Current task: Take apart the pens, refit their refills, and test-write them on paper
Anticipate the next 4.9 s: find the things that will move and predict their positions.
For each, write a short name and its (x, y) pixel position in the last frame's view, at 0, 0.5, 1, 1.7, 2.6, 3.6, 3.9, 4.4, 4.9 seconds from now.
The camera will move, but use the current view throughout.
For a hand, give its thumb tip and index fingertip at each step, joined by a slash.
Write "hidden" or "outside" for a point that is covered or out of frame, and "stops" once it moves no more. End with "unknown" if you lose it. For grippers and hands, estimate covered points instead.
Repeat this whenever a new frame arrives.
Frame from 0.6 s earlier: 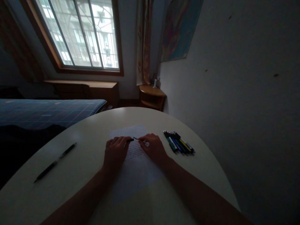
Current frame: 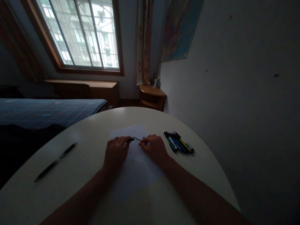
black pen barrel: (122, 141) (123, 141) (124, 142) (129, 139) (130, 137) (131, 138) (130, 139) (129, 142) (129, 144)
left hand: (129, 142)/(132, 139) (130, 143)/(133, 140) (131, 143)/(134, 141) (131, 142)/(133, 138) (125, 138)/(124, 131) (127, 137)/(124, 130) (122, 136)/(120, 133) (123, 139)/(122, 135) (125, 141)/(124, 137)
right hand: (140, 144)/(141, 144) (140, 144)/(141, 144) (139, 144)/(140, 141) (141, 139)/(139, 136) (141, 140)/(140, 136) (138, 149)/(136, 145) (140, 148)/(138, 144) (137, 153)/(136, 149) (135, 156)/(136, 152)

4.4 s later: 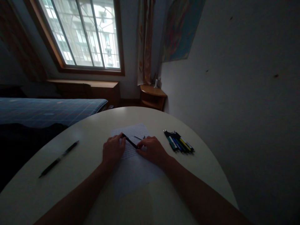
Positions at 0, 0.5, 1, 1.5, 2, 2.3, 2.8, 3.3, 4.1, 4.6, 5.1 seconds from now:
left hand: (124, 138)/(123, 134) (126, 140)/(125, 136) (126, 143)/(124, 138) (126, 144)/(123, 136) (129, 144)/(132, 136) (132, 147)/(138, 141) (133, 147)/(137, 145) (133, 147)/(137, 145) (135, 147)/(138, 145) (135, 148)/(138, 145) (131, 143)/(136, 139)
right hand: (138, 152)/(137, 147) (136, 155)/(136, 150) (144, 141)/(142, 139) (150, 140)/(148, 134) (150, 139)/(147, 133) (148, 138)/(144, 135) (141, 145)/(139, 142) (141, 145)/(140, 144) (141, 142)/(139, 142) (141, 141)/(139, 141) (139, 140)/(136, 139)

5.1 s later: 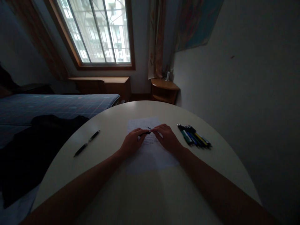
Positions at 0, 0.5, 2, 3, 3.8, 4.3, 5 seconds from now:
black pen barrel: (141, 134) (140, 133) (140, 135) (140, 135) (138, 134) (138, 132) (134, 127)
left hand: (146, 135)/(150, 132) (145, 135)/(150, 131) (147, 136)/(150, 134) (147, 135)/(150, 133) (147, 137)/(147, 135) (146, 135)/(148, 131) (139, 130)/(139, 127)

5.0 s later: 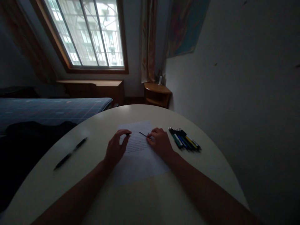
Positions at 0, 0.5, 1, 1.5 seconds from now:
right hand: (147, 139)/(147, 137) (148, 138)/(148, 138) (148, 136)/(148, 137) (150, 132)/(149, 134)

